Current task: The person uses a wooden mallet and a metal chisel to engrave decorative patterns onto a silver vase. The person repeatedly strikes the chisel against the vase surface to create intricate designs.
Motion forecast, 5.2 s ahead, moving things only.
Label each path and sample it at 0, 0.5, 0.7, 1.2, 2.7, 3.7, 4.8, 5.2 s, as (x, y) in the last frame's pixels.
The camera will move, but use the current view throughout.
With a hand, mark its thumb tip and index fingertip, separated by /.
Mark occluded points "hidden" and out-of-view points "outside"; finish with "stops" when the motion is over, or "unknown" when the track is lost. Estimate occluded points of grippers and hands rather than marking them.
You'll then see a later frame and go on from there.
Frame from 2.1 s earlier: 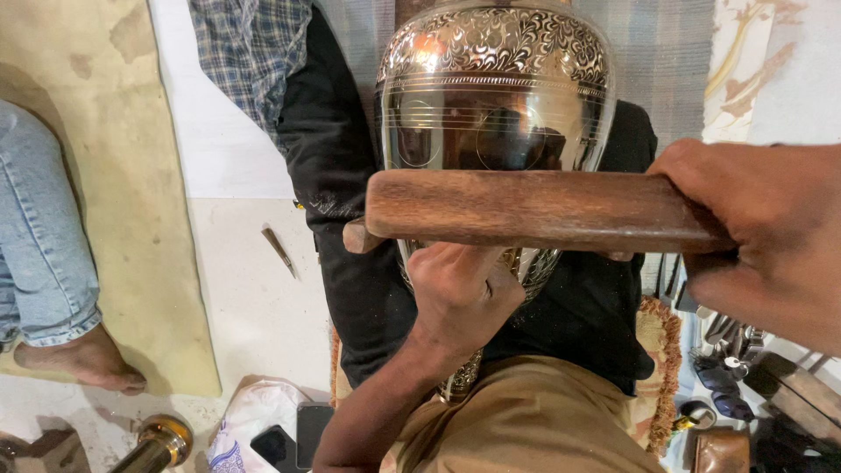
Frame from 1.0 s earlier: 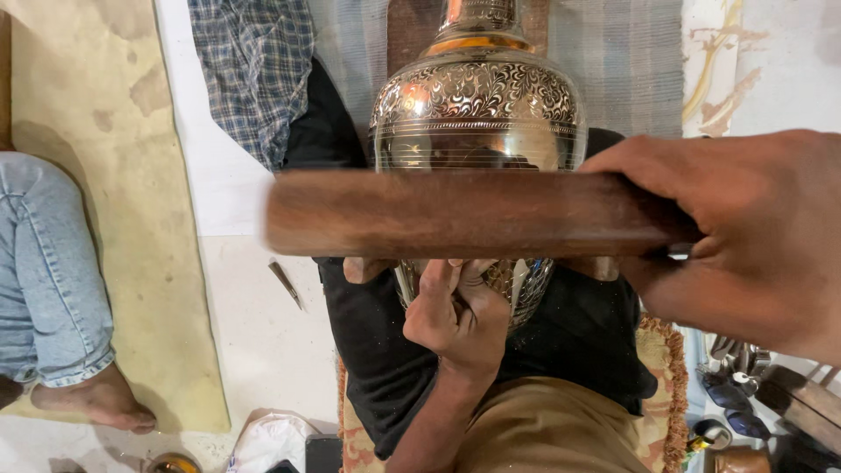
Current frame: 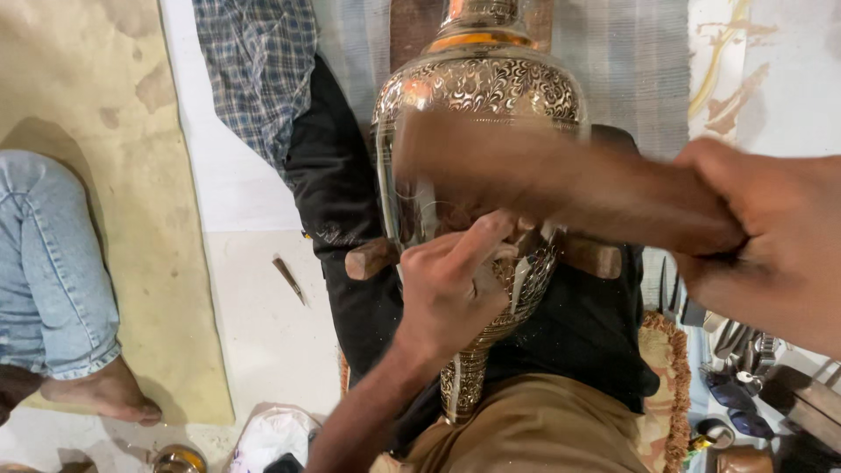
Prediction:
wooden mallet stick: (578, 184) (650, 253) (620, 278) (665, 245) (559, 196) (600, 202) (632, 204) (504, 212)
metal chisel: hidden (556, 239) (561, 246) (568, 236) hidden (522, 213) (517, 222) hidden
left hand: (478, 256)/(503, 214) (486, 240)/(572, 219) (494, 234)/(579, 226) (484, 249)/(557, 226) (452, 246)/(439, 222) (469, 262)/(509, 205) (467, 265)/(504, 206) (451, 264)/(458, 237)
right hand: (689, 268)/(674, 221) (601, 329)/(620, 308) (589, 348)/(612, 327) (649, 307)/(666, 302) (633, 260)/(619, 201) (633, 270)/(644, 237) (689, 282)/(683, 240) (636, 261)/(634, 212)

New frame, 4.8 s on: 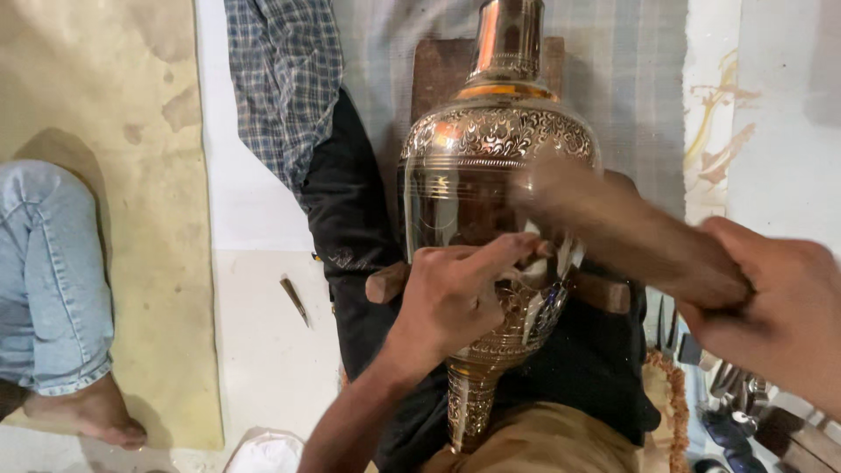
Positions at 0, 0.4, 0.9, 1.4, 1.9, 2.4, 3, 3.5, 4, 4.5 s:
wooden mallet stick: (637, 239) (524, 240) (525, 254) (501, 236) (544, 237) (677, 283) (636, 270) (512, 220) (500, 248) (500, 247)
metal chisel: (539, 250) hidden hidden hidden hidden (563, 273) hidden hidden hidden hidden
left hand: (487, 288)/(529, 235) (470, 286)/(480, 261) (474, 302)/(478, 279) (466, 271)/(456, 258) (473, 263)/(488, 249) (499, 266)/(576, 249) (494, 260)/(547, 245) (469, 268)/(480, 263) (468, 298)/(463, 273) (462, 278)/(458, 259)
right hand: (691, 315)/(684, 276) (649, 291)/(647, 246) (601, 285)/(591, 227) (600, 267)/(574, 223) (638, 275)/(617, 211) (630, 351)/(652, 332) (672, 326)/(675, 287) (624, 270)/(616, 223) (590, 276)/(583, 219) (581, 279)/(545, 192)

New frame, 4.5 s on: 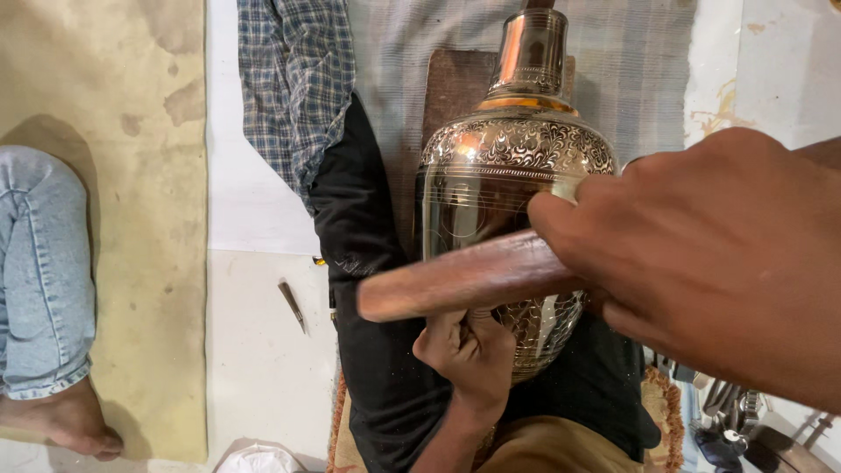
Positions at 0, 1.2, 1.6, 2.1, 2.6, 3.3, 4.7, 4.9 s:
wooden mallet stick: (526, 265) (571, 239) (652, 255) (607, 275) (636, 271) (599, 301) (640, 303) (616, 336)
metal chisel: hidden hidden (517, 285) (518, 290) hidden hidden (596, 287) (596, 289)
left hand: (475, 292)/(474, 273) (480, 277)/(503, 270) (535, 299)/(532, 275) (504, 299)/(514, 268) (490, 299)/(516, 280) (489, 312)/(491, 297) (549, 289)/(598, 278) (539, 291)/(595, 301)
right hand: (608, 301)/(573, 213) (699, 299)/(673, 260) (600, 343)/(616, 285) (652, 345)/(674, 267) (707, 347)/(708, 245) (688, 348)/(632, 278) (672, 394)/(698, 321) (632, 401)/(657, 337)

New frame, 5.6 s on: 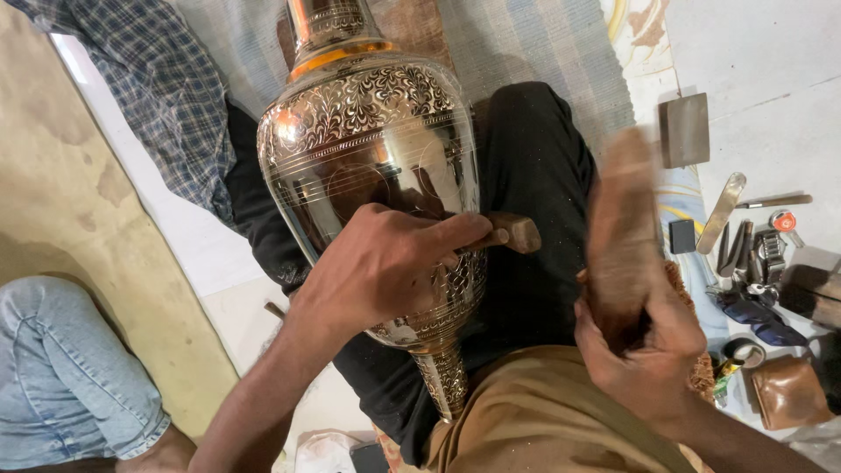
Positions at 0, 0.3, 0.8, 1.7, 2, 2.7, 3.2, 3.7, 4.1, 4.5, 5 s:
wooden mallet stick: (622, 239) (579, 256) (652, 285) (638, 242) (595, 258) (548, 316) (566, 285) (633, 241) (643, 212) (532, 217) (408, 260)
metal chisel: (486, 240) (497, 251) (504, 267) (257, 242) (281, 169) (292, 136) (301, 110) (300, 289) (267, 330) (387, 273) (397, 289)
engraved silver vase: (376, 188) (376, 188) (376, 188) (376, 188) (376, 188) (349, 242) (294, 266) (214, 311) stops
left hand: (431, 266)/(482, 220) (430, 253)/(501, 244) (465, 260)/(508, 260) (269, 249)/(263, 227) (273, 161)/(287, 162) (346, 107)/(362, 88) (309, 109)/(324, 103) (348, 286)/(303, 283) (283, 317)/(278, 324) (399, 284)/(380, 261) (396, 293)/(380, 275)
right hand: (585, 298)/(604, 264) (577, 307)/(613, 255) (557, 308)/(567, 298) (575, 303)/(576, 286) (573, 294)/(569, 285) (547, 323)/(528, 330) (553, 301)/(521, 301) (593, 304)/(594, 276) (582, 304)/(587, 272) (538, 318)/(539, 279) (509, 310)/(453, 233)

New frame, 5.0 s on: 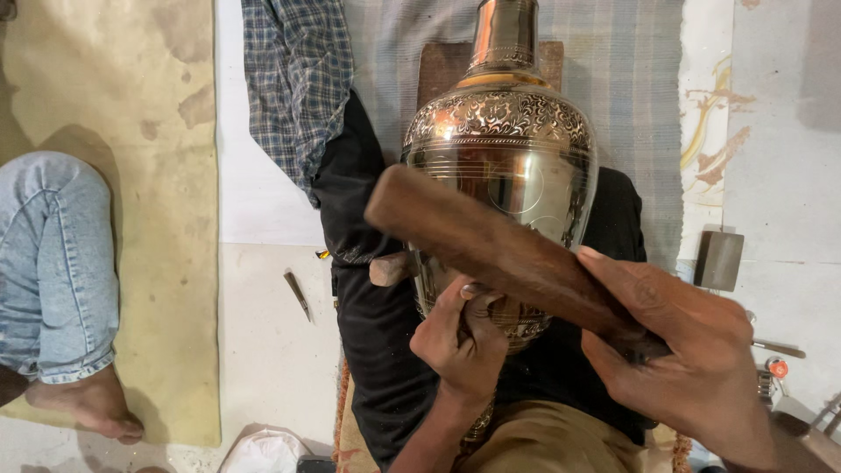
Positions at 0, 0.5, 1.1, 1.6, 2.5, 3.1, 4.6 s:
wooden mallet stick: (515, 263) (505, 288) (598, 230) (626, 325) (545, 268) (642, 279) (595, 272)
metal chisel: (476, 289) (496, 280) (522, 268) (557, 292) (555, 263) (555, 239) hidden
left hand: (468, 294)/(470, 270) (481, 290)/(478, 281) (481, 294)/(505, 265) (522, 271)/(584, 283) (479, 293)/(495, 274) (515, 267)/(551, 226) (511, 285)/(544, 248)
right hand: (587, 334)/(584, 248) (601, 330)/(511, 291) (667, 324)/(675, 219) (618, 389)/(656, 354) (666, 317)/(591, 241) (599, 359)/(627, 309) (643, 342)/(645, 269)

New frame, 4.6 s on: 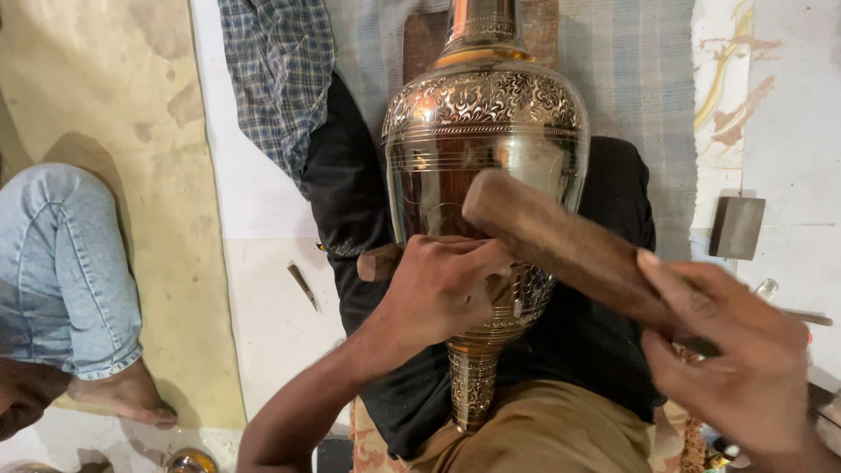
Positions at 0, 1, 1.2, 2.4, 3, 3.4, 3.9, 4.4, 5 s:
wooden mallet stick: (585, 260) (517, 240) (513, 234) (547, 263) (664, 328) (630, 314) (690, 318) (606, 297) (520, 259)
metal chisel: hidden hidden (466, 276) hidden (555, 303) (554, 270) (547, 284) hidden hidden
left hand: (493, 280)/(522, 241) (456, 279)/(463, 250) (453, 282)/(455, 256) (481, 302)/(503, 267) (495, 280)/(571, 290) (494, 274)/(542, 274) (494, 275)/(561, 276) (476, 279)/(550, 267) (450, 286)/(465, 275)
right hand: (638, 331)/(637, 255) (632, 306)/(573, 218) (618, 307)/(577, 220) (647, 324)/(623, 261) (620, 367)/(642, 352) (606, 355)/(646, 330) (612, 357)/(636, 339) (629, 361)/(654, 312) (643, 304)/(551, 230)

